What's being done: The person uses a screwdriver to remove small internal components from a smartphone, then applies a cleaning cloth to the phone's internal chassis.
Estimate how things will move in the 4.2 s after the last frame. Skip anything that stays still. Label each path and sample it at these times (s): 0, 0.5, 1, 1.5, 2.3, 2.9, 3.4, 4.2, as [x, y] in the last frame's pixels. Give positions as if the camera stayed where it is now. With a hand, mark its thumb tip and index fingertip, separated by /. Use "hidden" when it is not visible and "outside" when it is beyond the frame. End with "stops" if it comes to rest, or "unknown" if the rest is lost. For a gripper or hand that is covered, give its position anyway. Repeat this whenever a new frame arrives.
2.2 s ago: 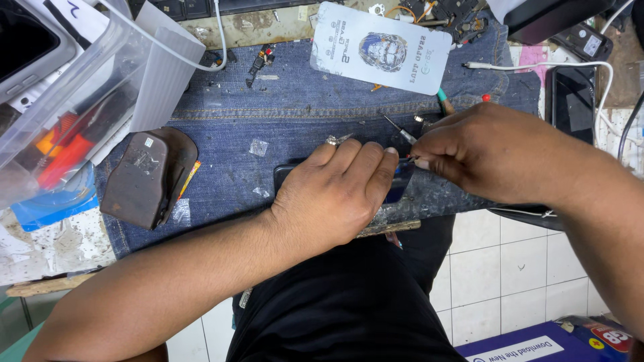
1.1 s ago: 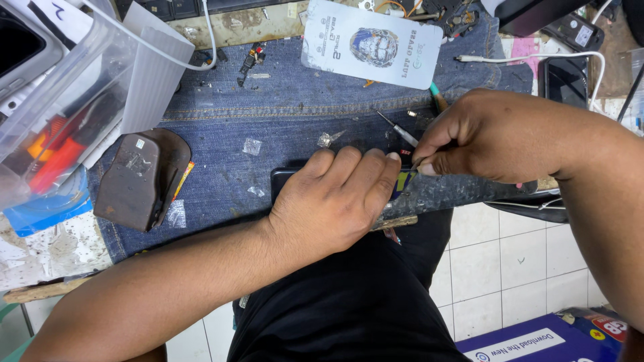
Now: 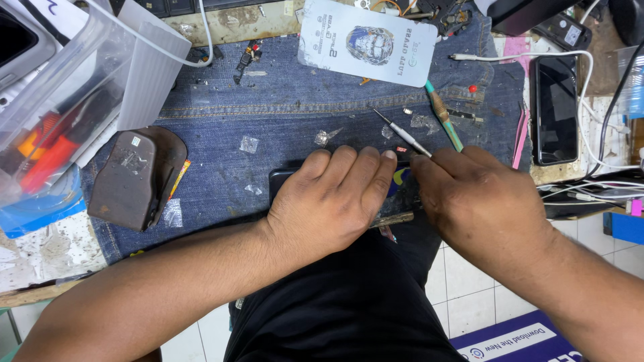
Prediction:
black bottle with yellow nozzle: [528, 10] [528, 10] [528, 10] [528, 10] [528, 10] [544, 9] [515, 168] [612, 119]
thin metal pry blade: hidden hidden [413, 167] [411, 167] [432, 152] [452, 137] stops
left hand: [373, 192]/[386, 151] [377, 188]/[388, 154] [380, 186]/[390, 155] [377, 185]/[389, 155] [369, 190]/[392, 151] [365, 204]/[386, 150] [364, 210]/[384, 143] [366, 196]/[392, 147]
right hand: [430, 182]/[418, 169] [435, 186]/[424, 170] [433, 167]/[439, 177] [421, 168]/[431, 176] [427, 167]/[439, 171] [534, 24]/outside [510, 184]/[512, 141] [598, 125]/outside

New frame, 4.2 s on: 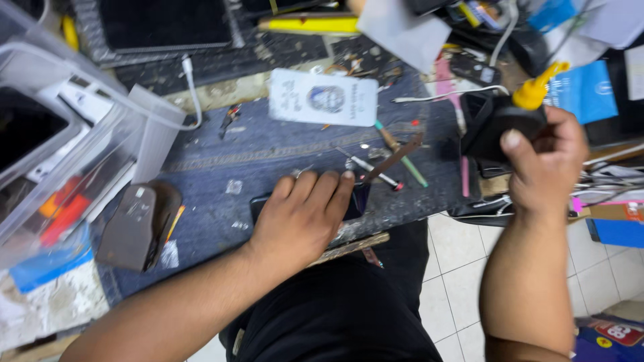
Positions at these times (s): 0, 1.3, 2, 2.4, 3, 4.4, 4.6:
black bottle with yellow nozzle: [505, 126] [465, 60] stops
thin metal pry blade: [393, 159] hidden hidden hidden hidden [376, 187] [376, 188]
left hand: [337, 216]/[348, 172] [340, 203]/[355, 168] [341, 203]/[358, 169] [340, 203]/[356, 166] [350, 205]/[367, 176] [354, 201]/[368, 189] [356, 202]/[372, 189]
right hand: [506, 131]/[537, 109] [397, 186]/[387, 178] [393, 193]/[382, 181] [396, 194]/[381, 182] [391, 195]/[383, 184] [386, 194]/[377, 188] [383, 197]/[374, 191]

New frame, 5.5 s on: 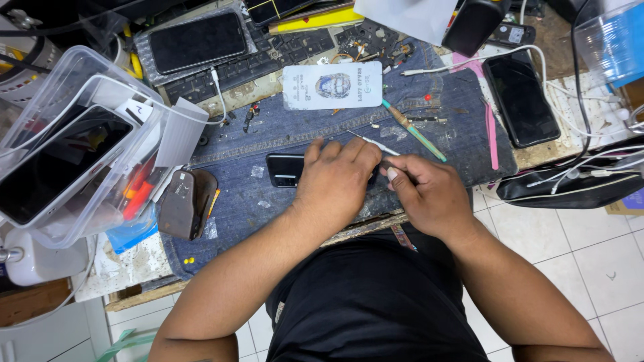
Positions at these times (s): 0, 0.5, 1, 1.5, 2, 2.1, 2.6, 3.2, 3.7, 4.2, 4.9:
black smartphone: [322, 171] [313, 165] [314, 166] [316, 166] [315, 166] [316, 167] [315, 166] [314, 167] [316, 164] [308, 163] [318, 163]
white printed plastic card: [333, 85] [333, 85] [346, 79] [408, 161] [418, 178] [400, 164] [424, 183] [380, 156] [373, 152] [363, 152] [421, 169]
thin metal pry blade: [386, 165] [407, 146] [429, 126] [451, 106] stops
left hand: [361, 172]/[372, 160] [357, 173]/[373, 154] [358, 171]/[373, 158] [354, 169]/[368, 160] [354, 168]/[367, 157] [354, 168]/[368, 157] [355, 168]/[368, 152] [362, 169]/[365, 132] [338, 177]/[328, 125] [337, 175]/[330, 129] [339, 174]/[331, 143]
right hand: [390, 172]/[386, 162] [383, 89]/[382, 66] [353, 86]/[347, 69] [391, 163]/[397, 156] [385, 162]/[391, 156] [386, 162]/[391, 155] [385, 162]/[388, 154] [382, 160]/[388, 157] [376, 156]/[384, 152] [363, 156]/[376, 147] [373, 160]/[381, 149]

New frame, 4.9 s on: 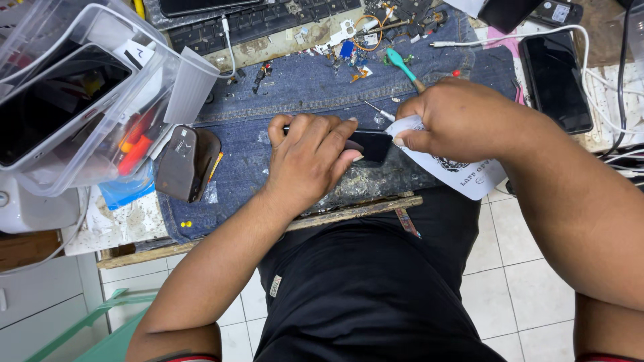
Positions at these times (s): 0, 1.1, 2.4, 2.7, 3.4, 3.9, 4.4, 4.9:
black smartphone: [337, 143] [331, 147] [331, 139] [319, 134] stops
white printed plastic card: [449, 158] [443, 151] [421, 69] stops
black bottle with yellow nozzle: [510, 8] [510, 8] outside outside [465, 86] [453, 83] [454, 85] [541, 43]
left hand: [358, 157]/[354, 121] [356, 157]/[360, 122] [358, 144]/[351, 108] [357, 158]/[329, 92] [348, 161]/[322, 87] [352, 161]/[325, 86] [351, 162]/[326, 87] [352, 162]/[332, 85]
right hand: [397, 145]/[405, 134] [395, 140]/[392, 125] outside outside [470, 107]/[451, 64] [462, 107]/[436, 65] [460, 108]/[438, 64] [539, 59]/[590, 1]

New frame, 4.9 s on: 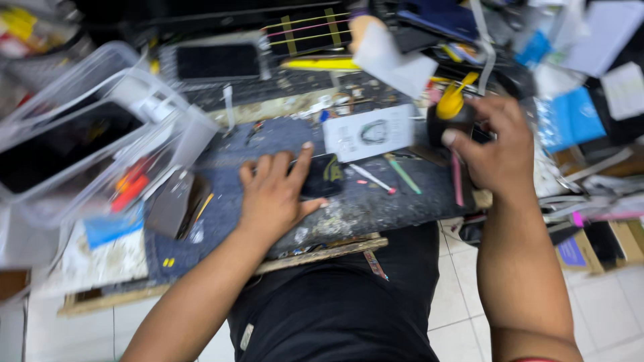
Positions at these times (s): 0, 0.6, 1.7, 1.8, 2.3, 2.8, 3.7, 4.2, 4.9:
black smartphone: [299, 181] [301, 181] [300, 184] [301, 184] [295, 183] [296, 183] [309, 178] [311, 174] [287, 168]
white printed plastic card: [369, 133] [369, 133] [390, 184] [390, 185] [386, 187] [389, 188] [398, 198] [392, 202] [362, 190]
black bottle with yellow nozzle: [451, 123] [449, 81] [430, 88] stops
left hand: [324, 205]/[309, 144] [325, 196]/[320, 157] [320, 204]/[317, 159] [321, 204]/[318, 159] [322, 204]/[318, 157] [321, 203]/[317, 156] [330, 207]/[313, 138] [332, 198]/[310, 136] [298, 186]/[300, 137]
right hand: [454, 133]/[476, 100] [446, 102]/[479, 78] [359, 175]/[359, 168] [361, 176]/[359, 167] [351, 180]/[355, 172] [354, 183]/[357, 177] [364, 182]/[365, 175] [358, 179]/[364, 174] [329, 172]/[330, 153]

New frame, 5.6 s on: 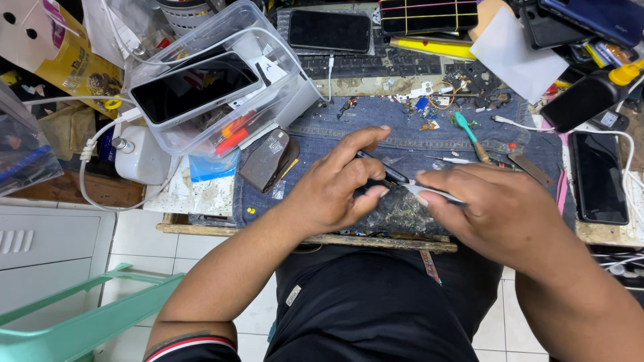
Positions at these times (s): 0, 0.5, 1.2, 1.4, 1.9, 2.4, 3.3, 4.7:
black smartphone: [370, 175] [371, 178] [379, 154] [378, 153] [379, 156] [380, 153] [385, 155] [410, 170]
white printed plastic card: [441, 195] [444, 210] [421, 183] [426, 194] [427, 189] [423, 195] [422, 205] [507, 201]
left hand: [386, 193]/[378, 172] [385, 187]/[372, 180] [396, 155]/[366, 154] [401, 145]/[371, 146] [403, 133]/[375, 135] [403, 126]/[376, 128] [408, 130]/[377, 133] [423, 179]/[428, 141]
right hand: [421, 201]/[423, 180] [430, 213]/[434, 201] [413, 181]/[423, 178] [412, 169]/[423, 165] [406, 165]/[414, 161] [405, 167]/[411, 159] [405, 172]/[410, 165] [504, 186]/[511, 174]

